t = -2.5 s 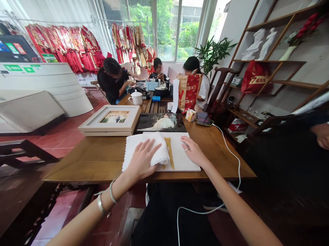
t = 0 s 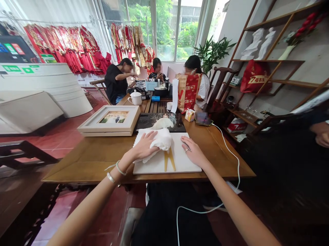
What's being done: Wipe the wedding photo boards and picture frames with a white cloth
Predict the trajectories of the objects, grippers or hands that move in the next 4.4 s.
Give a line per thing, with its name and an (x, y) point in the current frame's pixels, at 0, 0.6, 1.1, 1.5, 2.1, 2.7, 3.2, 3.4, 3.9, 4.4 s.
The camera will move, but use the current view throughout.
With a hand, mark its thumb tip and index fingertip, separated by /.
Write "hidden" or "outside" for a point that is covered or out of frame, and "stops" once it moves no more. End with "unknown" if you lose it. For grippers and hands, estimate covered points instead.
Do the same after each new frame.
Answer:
white cleaning cloth: (153, 142) (163, 162) (164, 142) (166, 163) (168, 142) (173, 136) (167, 168) (169, 173) (163, 139) (152, 166)
left hand: (160, 149)/(163, 140) (183, 182)/(181, 155) (177, 154)/(178, 137) (179, 183)/(187, 159) (184, 150)/(182, 136) (187, 140)/(186, 135) (182, 193)/(187, 165) (184, 198)/(188, 167) (173, 149)/(176, 135) (156, 188)/(170, 159)

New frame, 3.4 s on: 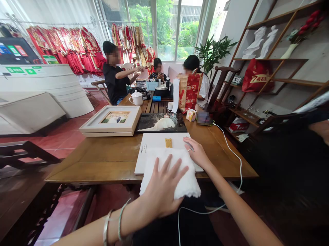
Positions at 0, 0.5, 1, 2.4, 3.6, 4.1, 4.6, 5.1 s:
white cleaning cloth: (170, 174) (163, 139) (152, 166) (147, 159) (148, 147) (149, 150) (149, 147) (164, 137)
left hand: (185, 199)/(189, 167) (174, 149)/(176, 135) (157, 188)/(170, 159) (160, 179)/(167, 155) (161, 158)/(165, 142) (162, 162)/(165, 145) (163, 158)/(166, 143) (178, 142)/(177, 135)

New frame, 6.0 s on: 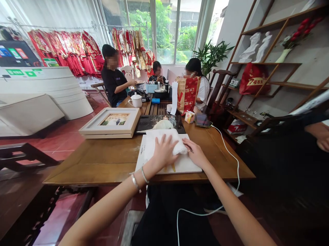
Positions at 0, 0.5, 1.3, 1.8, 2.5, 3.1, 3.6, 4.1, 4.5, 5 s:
white cleaning cloth: (166, 144) (162, 172) (154, 160) (173, 160) (170, 158) (168, 136) (164, 163) (159, 144) (159, 140) (145, 164)
left hand: (178, 156)/(178, 142) (170, 194)/(181, 167) (166, 174)/(171, 154) (190, 177)/(190, 157) (181, 175)/(187, 157) (173, 147)/(183, 139) (175, 178)/(183, 161) (169, 154)/(173, 140) (169, 146)/(172, 138) (152, 182)/(163, 159)

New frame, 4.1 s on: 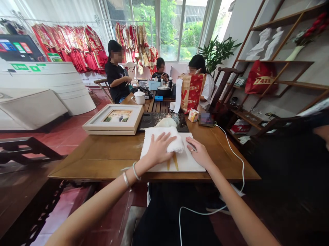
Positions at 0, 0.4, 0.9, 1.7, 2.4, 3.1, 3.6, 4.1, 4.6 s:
white cleaning cloth: (162, 141) (162, 137) (148, 162) (152, 136) (158, 147) (167, 165) (168, 141) (173, 145) (175, 167)
left hand: (172, 152)/(177, 138) (173, 144)/(175, 136) (155, 179)/(166, 157) (163, 144)/(164, 133) (169, 159)/(175, 144) (178, 186)/(187, 161) (179, 154)/(184, 140) (184, 161)/(189, 145) (190, 190)/(193, 162)

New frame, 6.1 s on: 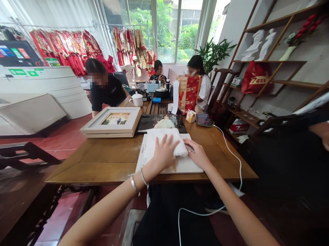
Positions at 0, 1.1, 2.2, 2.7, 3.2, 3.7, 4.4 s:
white cleaning cloth: (166, 143) (162, 138) (149, 138) (145, 167) (147, 141) (147, 161) (163, 139)
left hand: (172, 157)/(179, 142) (168, 149)/(175, 137) (158, 144)/(162, 135) (147, 188)/(165, 162) (154, 150)/(161, 139) (151, 179)/(165, 156) (173, 150)/(178, 138)

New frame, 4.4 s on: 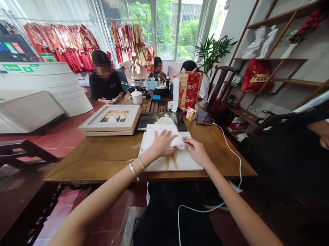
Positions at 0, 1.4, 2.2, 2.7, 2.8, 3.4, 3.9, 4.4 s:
white cleaning cloth: (163, 137) (164, 149) (151, 139) (147, 165) (147, 170) (142, 147) (142, 154) (141, 161)
left hand: (174, 148)/(178, 136) (170, 166)/(182, 149) (160, 152)/(167, 139) (150, 184)/(166, 158) (150, 192)/(166, 163) (151, 155)/(157, 140) (146, 168)/(158, 149) (146, 175)/(158, 155)

